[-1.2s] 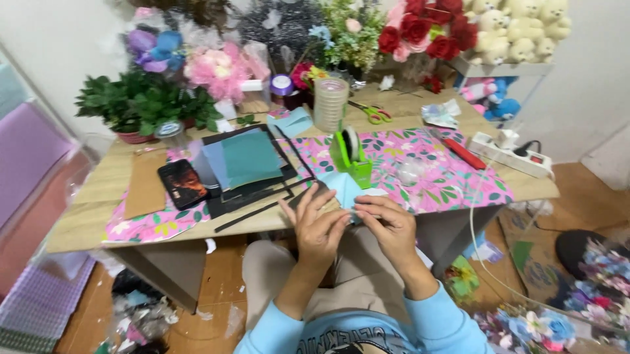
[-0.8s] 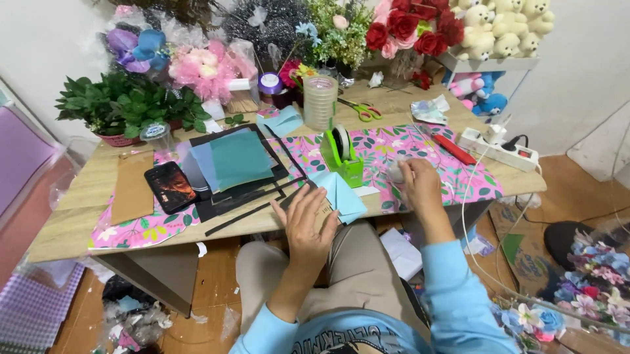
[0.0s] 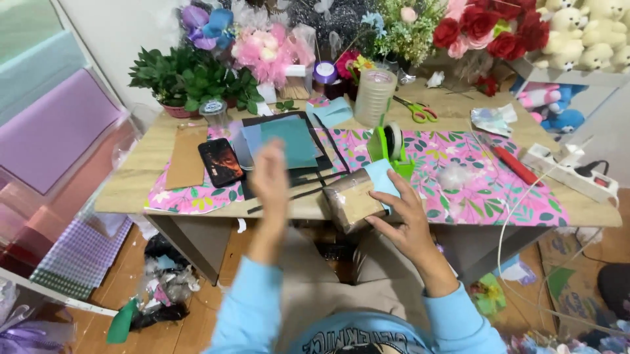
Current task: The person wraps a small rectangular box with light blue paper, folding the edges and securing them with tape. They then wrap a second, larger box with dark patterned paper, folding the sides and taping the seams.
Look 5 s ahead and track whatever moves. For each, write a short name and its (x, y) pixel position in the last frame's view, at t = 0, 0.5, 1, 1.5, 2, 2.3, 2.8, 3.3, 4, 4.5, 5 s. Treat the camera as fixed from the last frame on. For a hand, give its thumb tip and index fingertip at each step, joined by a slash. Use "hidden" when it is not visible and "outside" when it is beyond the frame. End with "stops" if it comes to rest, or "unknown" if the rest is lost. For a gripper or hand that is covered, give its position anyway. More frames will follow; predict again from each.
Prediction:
box wrapped in dark and light blue paper: (360, 195) (359, 192) (361, 196) (375, 196) (374, 187) (367, 185) (372, 204) (373, 210) (370, 210) (365, 205) (371, 210)
left hand: (278, 152)/(283, 147) (248, 151)/(222, 150) (269, 147)/(255, 133) (382, 227)/(369, 198) (372, 221)/(392, 185) (352, 191)/(344, 161) (367, 208)/(351, 176) (351, 211)/(343, 192) (355, 207)/(350, 189) (352, 195)/(347, 175) (354, 203)/(347, 183)
right hand: (367, 218)/(371, 193) (365, 216)/(370, 191) (365, 221)/(376, 187) (420, 201)/(444, 179) (380, 217)/(402, 193) (389, 216)/(419, 183) (398, 209)/(428, 181) (401, 223)/(416, 185) (395, 220)/(404, 197) (385, 221)/(387, 209) (365, 213)/(367, 197)

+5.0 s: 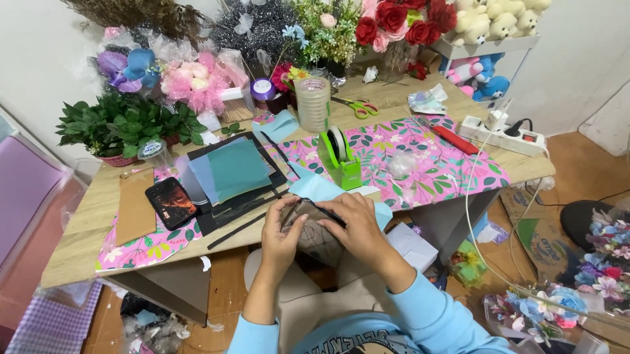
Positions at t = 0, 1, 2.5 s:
left hand: (307, 216)/(296, 198) (306, 210)/(299, 191) (295, 191)/(293, 184)
right hand: (320, 223)/(319, 207) (325, 206)/(326, 203) (336, 198)/(339, 203)

